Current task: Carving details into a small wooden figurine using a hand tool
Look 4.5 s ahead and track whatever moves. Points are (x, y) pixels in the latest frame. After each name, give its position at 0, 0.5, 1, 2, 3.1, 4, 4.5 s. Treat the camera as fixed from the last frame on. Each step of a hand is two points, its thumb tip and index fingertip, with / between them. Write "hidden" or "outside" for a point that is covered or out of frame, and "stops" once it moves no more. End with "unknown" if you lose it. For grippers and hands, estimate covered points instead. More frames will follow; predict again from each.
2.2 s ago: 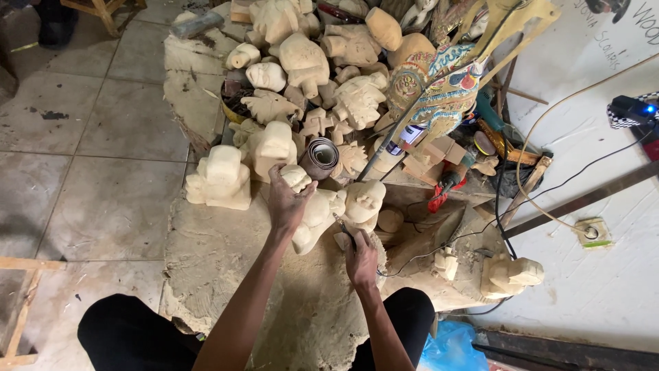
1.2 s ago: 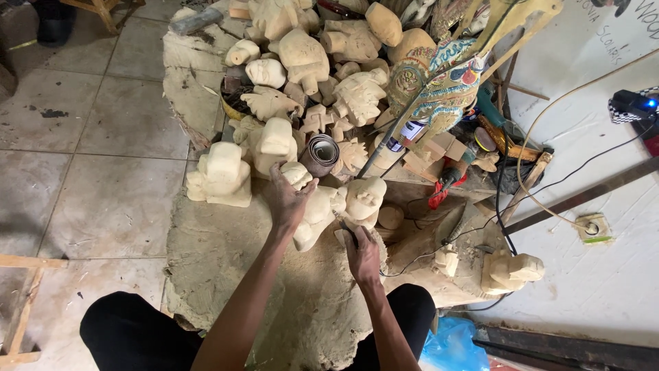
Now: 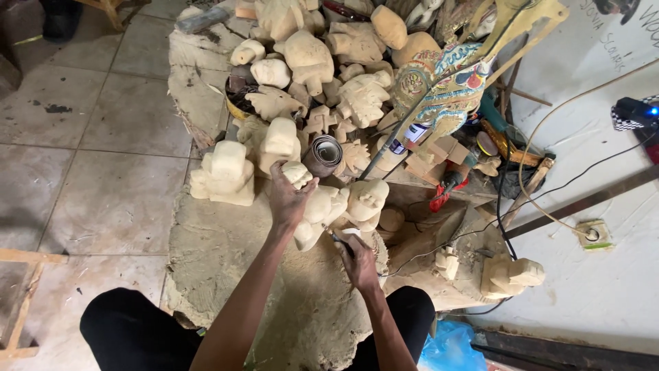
left hand: (320, 178)/(289, 160) (322, 181)/(290, 162) (321, 180)/(289, 162) (323, 179)/(291, 161) (321, 180)/(291, 161) (322, 209)/(293, 163) (323, 209)/(293, 161)
right hand: (337, 244)/(336, 241) (340, 236)/(339, 236) (334, 245)/(337, 245) (337, 245)/(334, 243) (333, 242)/(332, 237) (338, 240)/(337, 233) (344, 232)/(342, 227)

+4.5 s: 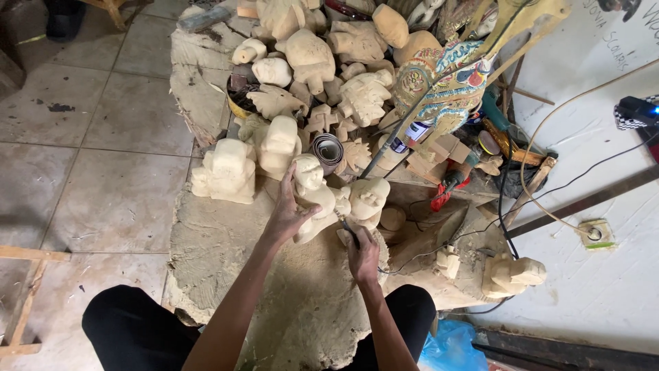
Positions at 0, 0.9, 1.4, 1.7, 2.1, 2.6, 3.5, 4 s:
corded rotary carving tool: (352, 234) (342, 243) (340, 244) (338, 242) (336, 244) (339, 244) (351, 236) (345, 237)
right hand: (345, 231)/(343, 225) (333, 241)/(333, 241) (331, 242)/(328, 235) (330, 242)/(328, 236) (327, 244)/(326, 242) (328, 248)/(330, 232) (346, 232)/(346, 228) (337, 235)/(335, 231)

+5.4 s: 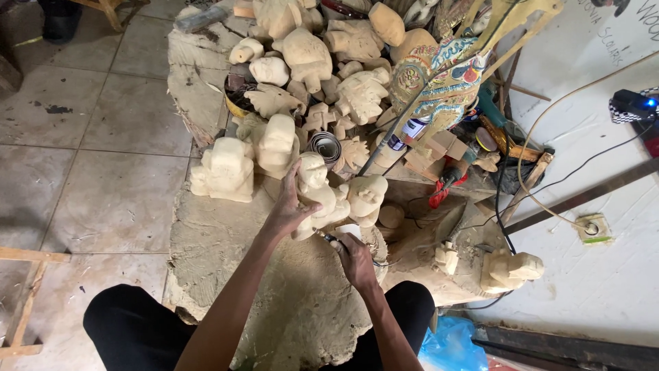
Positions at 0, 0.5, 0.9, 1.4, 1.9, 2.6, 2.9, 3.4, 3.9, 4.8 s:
corded rotary carving tool: (337, 242) (332, 244) (330, 245) (327, 244) (330, 245) (333, 245) (340, 238) (355, 223) (359, 220) (358, 216)
right hand: (331, 240)/(331, 244) (324, 242)/(325, 243) (321, 245)/(319, 241) (320, 244)/(318, 238) (320, 246)/(318, 241) (326, 244)/(325, 244) (334, 237)/(332, 235) (354, 223)/(352, 218) (357, 221)/(357, 217) (356, 214)/(355, 209)

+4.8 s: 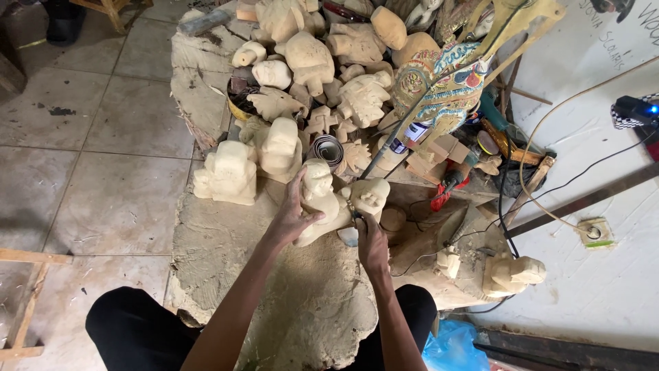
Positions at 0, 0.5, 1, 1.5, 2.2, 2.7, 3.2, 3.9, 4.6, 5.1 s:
corded rotary carving tool: (360, 220) (358, 220) (360, 220) (362, 220) (363, 226) (359, 233) (356, 237) (355, 232) stops
left hand: (328, 217)/(307, 167) (327, 219)/(307, 169) (328, 219)/(309, 168) (328, 222)/(309, 172) (328, 233)/(322, 177) (326, 224)/(334, 173) (331, 226)/(316, 180) (328, 214)/(305, 183) (322, 211)/(300, 183) (323, 211)/(300, 183)
right hand: (358, 218)/(357, 212) (355, 221)/(355, 213) (356, 221)/(357, 213) (355, 220)/(357, 213) (358, 228)/(356, 219) (358, 235)/(357, 226) (352, 238)/(352, 228) (352, 229)/(351, 224) stops

